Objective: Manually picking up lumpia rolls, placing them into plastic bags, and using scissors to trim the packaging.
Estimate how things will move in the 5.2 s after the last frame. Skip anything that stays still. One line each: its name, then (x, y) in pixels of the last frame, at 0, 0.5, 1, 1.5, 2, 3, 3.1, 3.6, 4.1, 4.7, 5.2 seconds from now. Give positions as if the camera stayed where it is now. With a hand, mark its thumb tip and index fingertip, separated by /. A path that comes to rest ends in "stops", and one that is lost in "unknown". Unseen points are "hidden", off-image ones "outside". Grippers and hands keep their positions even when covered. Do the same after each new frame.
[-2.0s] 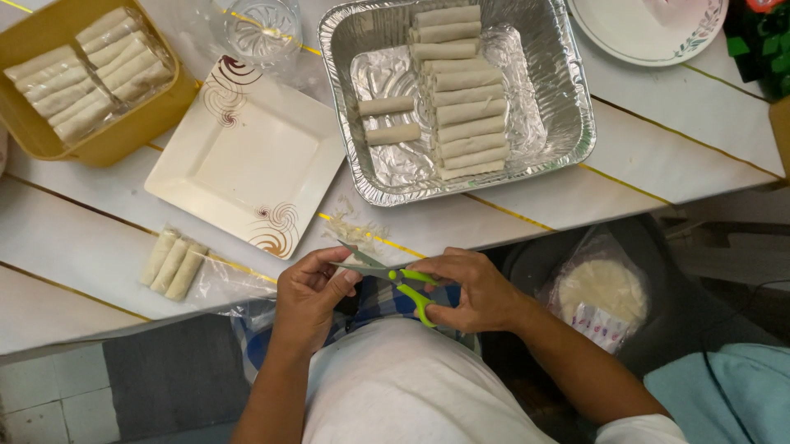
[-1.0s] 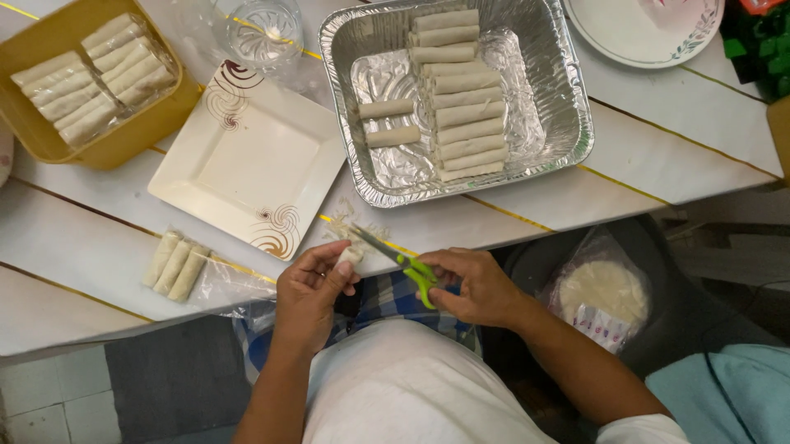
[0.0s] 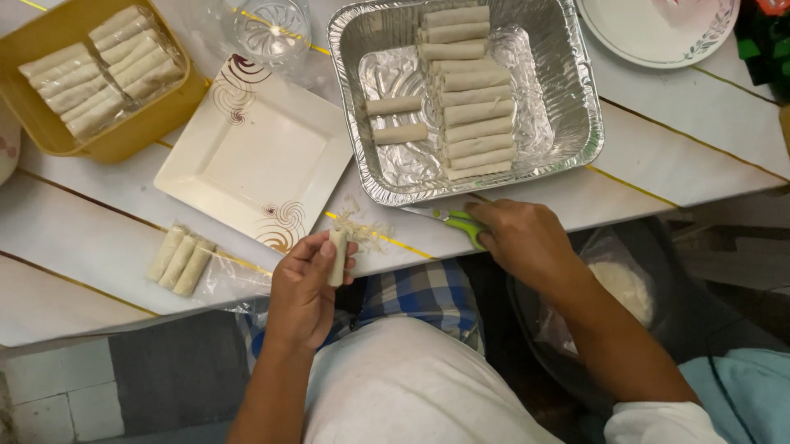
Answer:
pale lumpia roll: (337, 257) (327, 232) (400, 108) (417, 109) (405, 114) stops
left hand: (330, 244)/(336, 233) (326, 220)/(313, 204) (396, 127)/(399, 99) (409, 120)/(414, 104) (381, 74)/(396, 69) (391, 102)/(393, 97) (393, 100)/(393, 97) (399, 95)/(402, 96) (394, 98)/(396, 101) (382, 71)/(393, 74) (381, 84)/(385, 82)
right hand: (484, 236)/(472, 215) (480, 234)/(473, 215) (481, 228)/(482, 205) (485, 226)/(485, 205) (483, 228)/(485, 203) (484, 222)/(486, 202) (484, 221)/(485, 203) stops

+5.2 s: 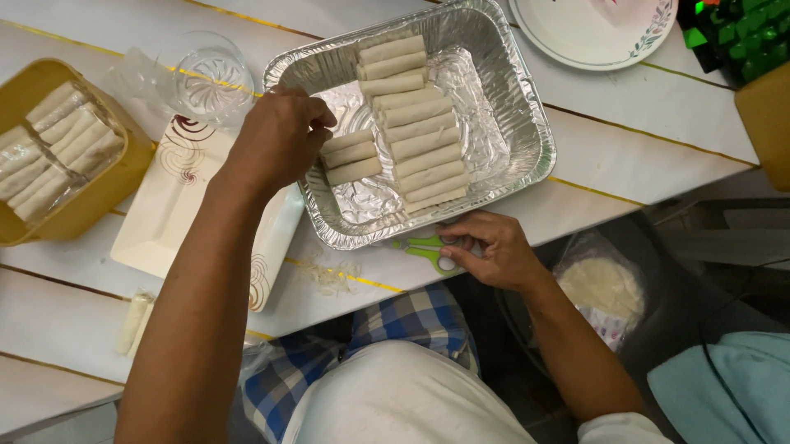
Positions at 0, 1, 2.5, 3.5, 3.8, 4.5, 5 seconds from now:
pale lumpia roll: (354, 171) (354, 171) (366, 168) (368, 182) (358, 155) (273, 240) (311, 269)
left hand: (321, 129)/(325, 127) (331, 121)/(332, 124) (355, 176)/(355, 162) (361, 183)/(360, 177) (359, 169)/(354, 161) (257, 242)/(260, 218) (303, 279)/(294, 251)
right hand: (443, 249)/(438, 232) (442, 252)/(440, 230) (438, 258)/(439, 238) (437, 258)/(435, 239) (438, 261)/(438, 238) (438, 261)/(434, 241) (380, 293)/(384, 265)

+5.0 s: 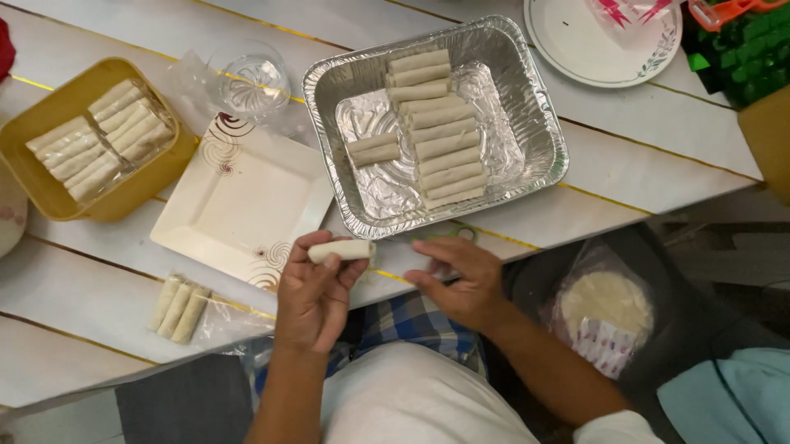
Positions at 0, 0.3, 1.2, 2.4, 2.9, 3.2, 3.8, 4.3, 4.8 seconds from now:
pale lumpia roll: (341, 252) (354, 263) (364, 266) (370, 275) (356, 268) (362, 270) (369, 276) (364, 283) (366, 283)
left hand: (335, 259)/(326, 235) (346, 270)/(338, 253) (358, 270)/(350, 261) (386, 282)/(364, 263) (353, 270)/(349, 259) (354, 271)/(353, 263) (365, 276)/(363, 265) (374, 281)/(372, 269) (375, 282)/(373, 270)
right hand: (406, 275)/(412, 247) (378, 275)/(384, 247) (391, 265)/(391, 253) (393, 257)/(393, 257) (384, 274)/(392, 252) (382, 281)/(390, 261) (389, 273)/(392, 267) (386, 286)/(389, 278) (389, 288)/(393, 274)

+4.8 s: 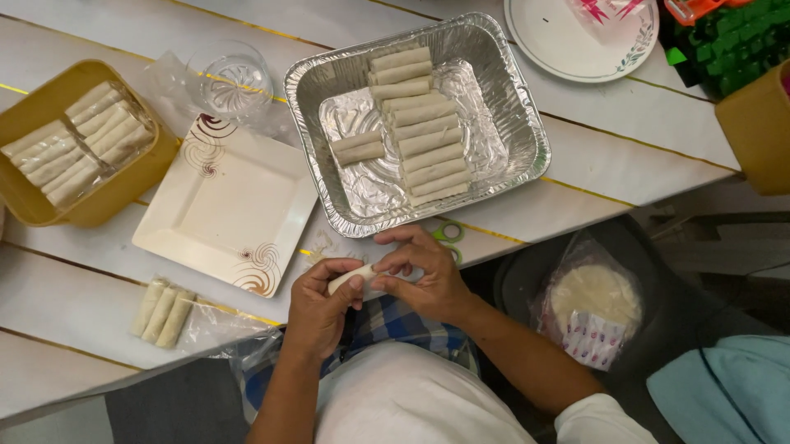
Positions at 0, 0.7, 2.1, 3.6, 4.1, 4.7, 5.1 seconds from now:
pale lumpia roll: (352, 279) (352, 267) (370, 160) (373, 161) (369, 160) (376, 158) (379, 164)
left hand: (361, 278)/(359, 266) (368, 275)/(362, 254) (349, 140)/(355, 124) (357, 168)/(358, 151) (355, 151)/(352, 138) (361, 183)/(364, 155) (365, 171)/(368, 159)
right hand: (374, 282)/(378, 269) (384, 277)/(387, 261) (450, 235)/(460, 217) (447, 239)/(453, 223) (443, 246)/(449, 233) stops

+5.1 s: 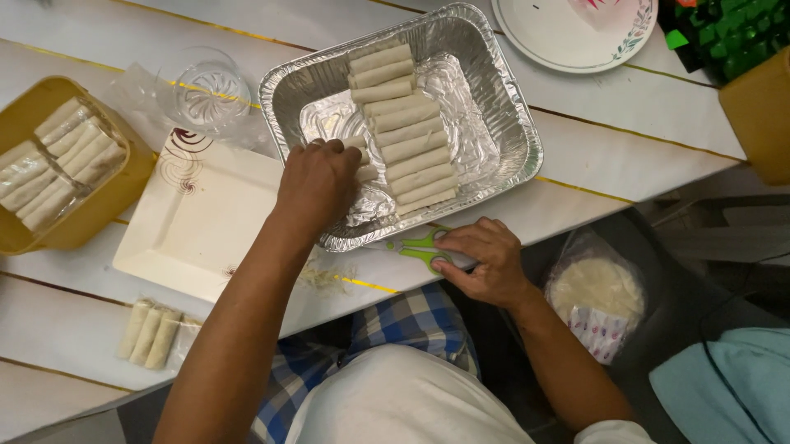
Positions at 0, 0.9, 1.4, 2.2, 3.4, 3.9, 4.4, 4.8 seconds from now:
pale lumpia roll: (362, 174) (333, 188) (294, 244) (303, 280) (312, 287) stops
left hand: (348, 181)/(352, 168) (333, 187)/(330, 176) (285, 245)/(296, 227) (310, 275)/(312, 256) (314, 272)/(316, 277) (316, 271)/(313, 280) (314, 271)/(312, 274) (320, 274)/(315, 269)
right hand: (431, 259)/(432, 245) (430, 261)/(433, 241) (421, 266)/(422, 250) (333, 299)/(332, 285) (336, 293)/(343, 282) (334, 290)/(333, 284) (342, 288)/(348, 275) (338, 290)/(339, 278)

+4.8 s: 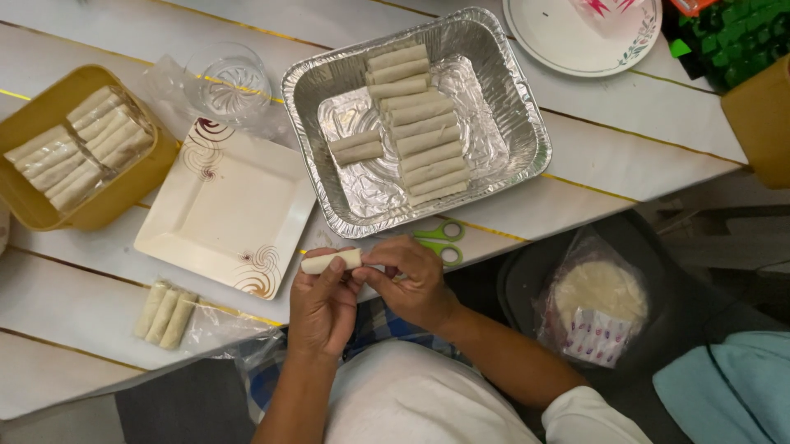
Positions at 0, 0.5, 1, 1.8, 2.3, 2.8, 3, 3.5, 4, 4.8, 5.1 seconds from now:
pale lumpia roll: (331, 261) (331, 262) (330, 264) (329, 262) (326, 263) (314, 270) (313, 271) stops
left hand: (338, 257)/(332, 253) (340, 259)/(333, 255) (341, 262)/(331, 256) (335, 247)/(333, 251) (331, 252)/(331, 255) (319, 254)/(321, 256) (316, 258)/(316, 264) (319, 263)/(321, 256) (315, 262)/(318, 262) (319, 263)/(317, 269) (321, 261)/(317, 270)
right hand: (357, 268)/(358, 257) (355, 267)/(362, 256) (358, 264)/(357, 262) (351, 276)/(354, 252) (361, 266)/(358, 247) (343, 281)/(340, 270) (339, 282)/(337, 271) (336, 288)/(340, 278) (338, 290)/(341, 278) (341, 283)/(337, 276) (342, 280)/(340, 275)

